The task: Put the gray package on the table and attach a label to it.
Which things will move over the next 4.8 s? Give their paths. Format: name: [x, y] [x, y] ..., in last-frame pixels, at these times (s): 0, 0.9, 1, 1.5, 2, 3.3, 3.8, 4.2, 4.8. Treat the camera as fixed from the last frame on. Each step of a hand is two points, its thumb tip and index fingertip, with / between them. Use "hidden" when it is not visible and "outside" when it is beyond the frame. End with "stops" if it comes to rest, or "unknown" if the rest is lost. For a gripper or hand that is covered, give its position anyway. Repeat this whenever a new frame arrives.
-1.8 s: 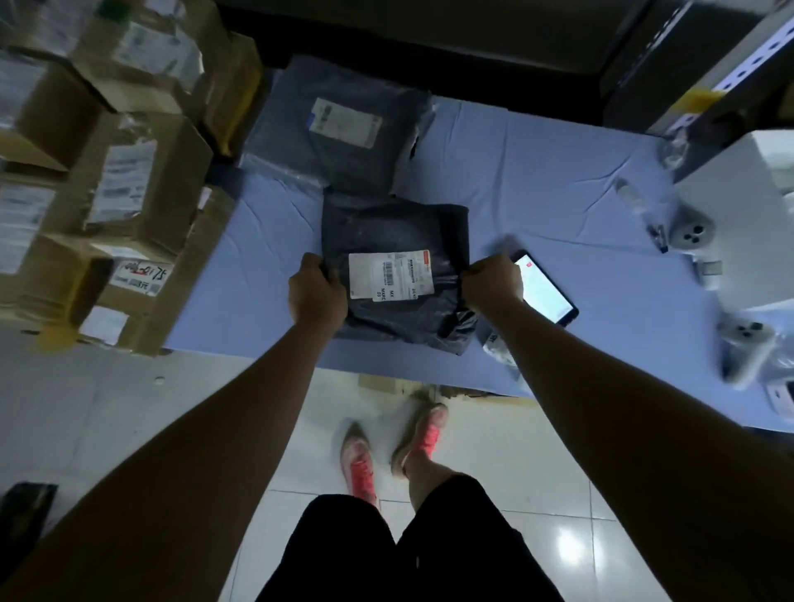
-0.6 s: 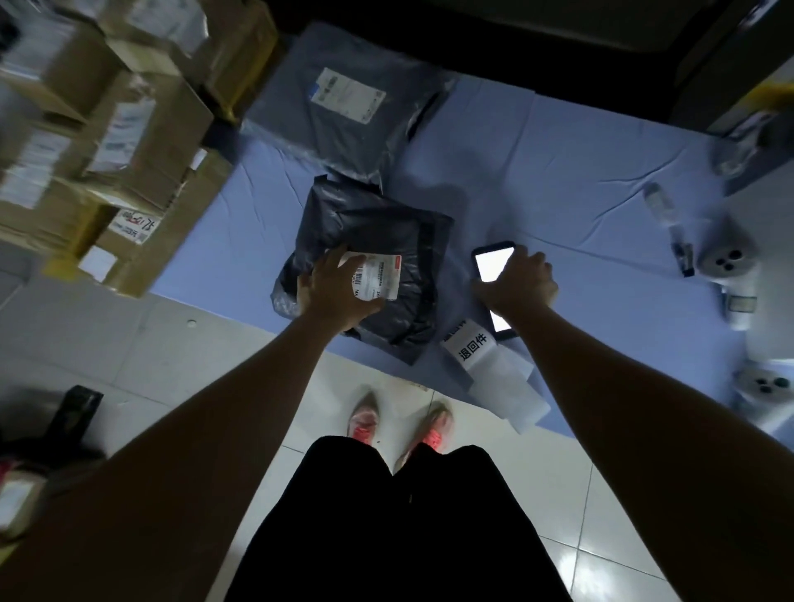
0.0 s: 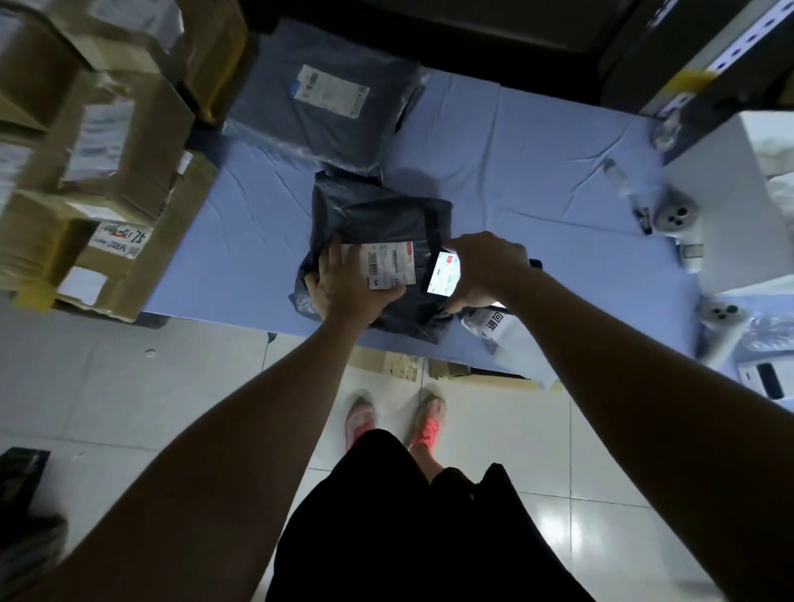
black handheld scanner: [480, 279] [497, 291] [506, 283] [538, 275] [532, 275] stops
white strip of labels: [510, 344] [510, 344] [510, 344] [519, 345] [509, 337] [506, 336] [508, 331] [504, 325] [490, 330]
left hand: [405, 287]/[356, 243] [391, 300]/[357, 251] [397, 291]/[360, 251] [521, 343]/[492, 312] [499, 302]/[490, 291] [503, 306]/[496, 326] [498, 302]/[487, 326] [476, 293]/[483, 311] [460, 236]/[453, 241]
right hand: [441, 312]/[445, 245] [457, 311]/[478, 251] [471, 297]/[497, 239] [506, 274]/[540, 241] [507, 277]/[530, 244] [505, 297]/[498, 296] [511, 295]/[508, 299] [517, 294]/[513, 298] [501, 252]/[505, 260]

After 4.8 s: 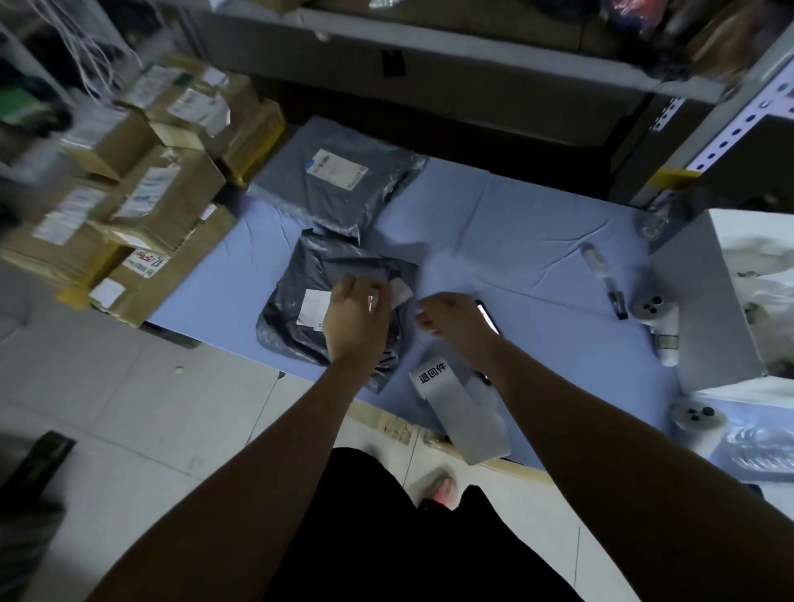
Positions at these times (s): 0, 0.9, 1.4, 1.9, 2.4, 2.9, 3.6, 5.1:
dark gray plastic package: [330, 298] [330, 298] [330, 298] [330, 298] [330, 298] [330, 298] [335, 300] outside
small white printed sticker: [398, 292] [362, 259] [348, 265] [345, 275] [346, 278] [346, 284] [351, 280] outside
left hand: [381, 287]/[378, 292] [313, 249]/[324, 253] [320, 246]/[324, 251] [331, 260]/[329, 251] [327, 266]/[327, 275] [331, 271]/[340, 272] [296, 271]/[291, 275] outside
right hand: [425, 308]/[422, 314] [360, 257]/[361, 249] [339, 268]/[344, 252] [334, 272]/[351, 256] [350, 273]/[356, 264] [343, 283]/[349, 280] [370, 292]/[401, 278] outside

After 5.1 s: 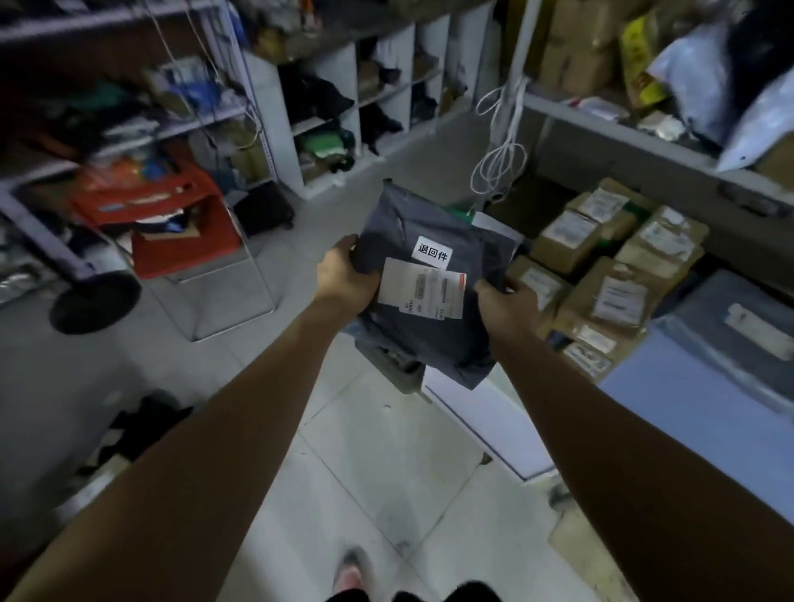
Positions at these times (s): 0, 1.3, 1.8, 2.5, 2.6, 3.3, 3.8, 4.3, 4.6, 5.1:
dark gray plastic package: [426, 283] [400, 271] [431, 301] [432, 313] [432, 313] [432, 313] hidden hidden hidden hidden
light gray plastic package: [738, 341] [738, 341] [738, 341] [738, 341] [738, 341] [738, 341] [738, 341] [738, 341] [738, 341] [758, 334]
small white printed sticker: [433, 253] [408, 260] [436, 290] [439, 302] [439, 302] [439, 302] hidden hidden hidden hidden
left hand: [380, 265]/[367, 244] [385, 254]/[390, 248] [413, 290]/[416, 279] [424, 266]/[429, 257] [425, 252]/[431, 242] [438, 149]/[445, 141] [556, 227]/[570, 226] [668, 322]/[679, 316] [711, 330]/[713, 317] [740, 328]/[697, 303]
right hand: [479, 284]/[484, 285] [408, 268]/[418, 279] [437, 299]/[448, 303] [435, 284]/[446, 280] [437, 271]/[449, 267] [451, 175]/[474, 173] [582, 273]/[627, 273] [737, 383]/[773, 386] outside outside

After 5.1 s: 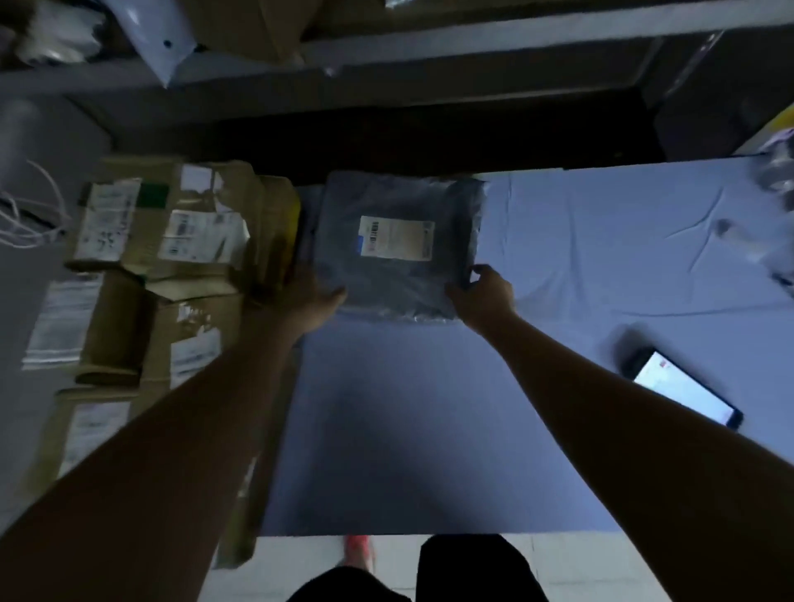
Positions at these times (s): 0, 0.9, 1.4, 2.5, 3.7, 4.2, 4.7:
light gray plastic package: [397, 246] [475, 370] [495, 400] stops
black handheld scanner: [684, 391] [684, 391] [684, 391] [630, 382] [683, 465] [724, 427] [710, 397]
white strip of labels: [694, 493] [694, 493] [694, 493] [694, 493] [694, 493] [694, 493] [734, 500]
left hand: [357, 282]/[319, 261] [425, 431]/[385, 418] [481, 457]/[430, 427] [547, 462]/[519, 421] [534, 487]/[494, 430] [592, 468]/[581, 464] [675, 516]/[651, 478]
right hand: [452, 282]/[471, 274] [559, 426]/[564, 431] [627, 419]/[636, 396] [594, 405]/[612, 347] [624, 509]/[637, 422] [678, 430]/[719, 379] [665, 400]/[680, 357]

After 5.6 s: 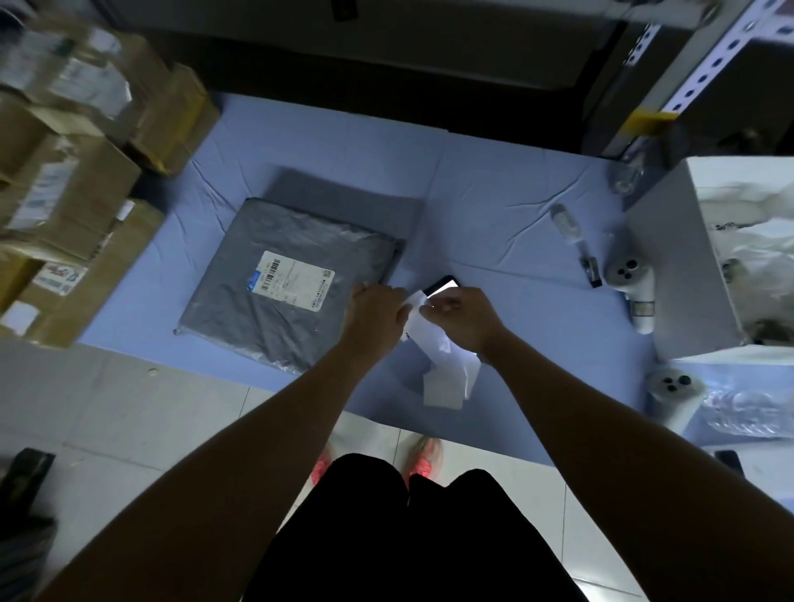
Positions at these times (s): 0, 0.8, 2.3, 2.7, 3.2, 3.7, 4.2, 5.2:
white strip of labels: [445, 354] [441, 363] [440, 361] [412, 338] stops
small white printed sticker: hidden hidden [376, 261] [353, 291] [299, 294] [260, 307] [287, 272] [297, 245]
left hand: [407, 298]/[400, 298] [406, 311]/[395, 331] [365, 261]/[363, 259] [333, 300]/[346, 268] [278, 282]/[286, 271] [263, 301]/[268, 289] [269, 259]/[273, 257] [280, 238]/[285, 247]
right hand: [423, 308]/[424, 309] [426, 322]/[437, 336] [433, 317]/[438, 301] [385, 311]/[382, 296] [300, 294]/[302, 273] [256, 329]/[281, 254] [278, 288]/[301, 279] [310, 251]/[310, 244]

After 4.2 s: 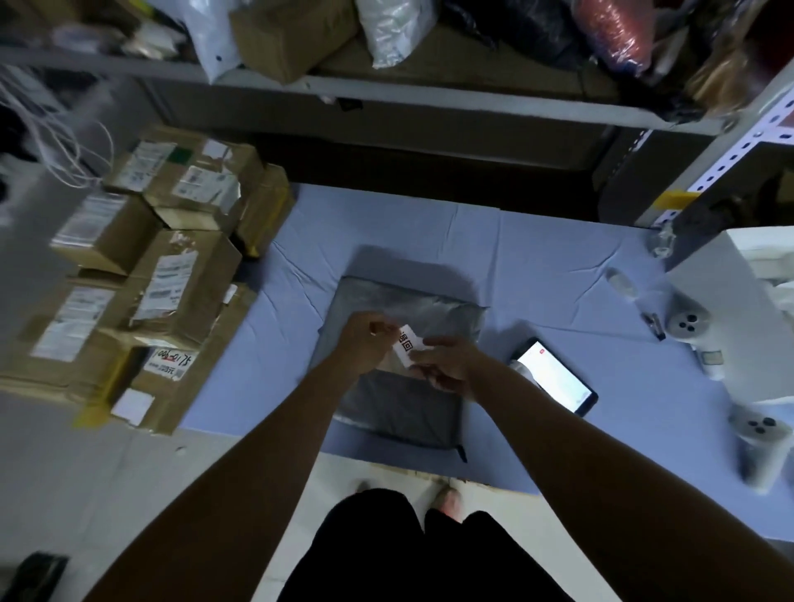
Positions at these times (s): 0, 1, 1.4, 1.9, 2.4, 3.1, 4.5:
light gray plastic package: [397, 361] [397, 361] [397, 361] [392, 356] [327, 407] outside [78, 310]
small white printed sticker: [408, 345] [401, 317] [401, 319] [399, 320] [333, 365] outside [85, 289]
left hand: [394, 334]/[393, 332] [384, 313]/[389, 320] [390, 315]/[389, 323] [353, 333]/[337, 335] [249, 400]/[252, 397] outside [48, 305]/[55, 298]
right hand: [407, 360]/[416, 350] [414, 323]/[415, 316] [415, 326]/[417, 328] [422, 342]/[465, 343] [375, 392]/[411, 375] outside [84, 305]/[130, 306]

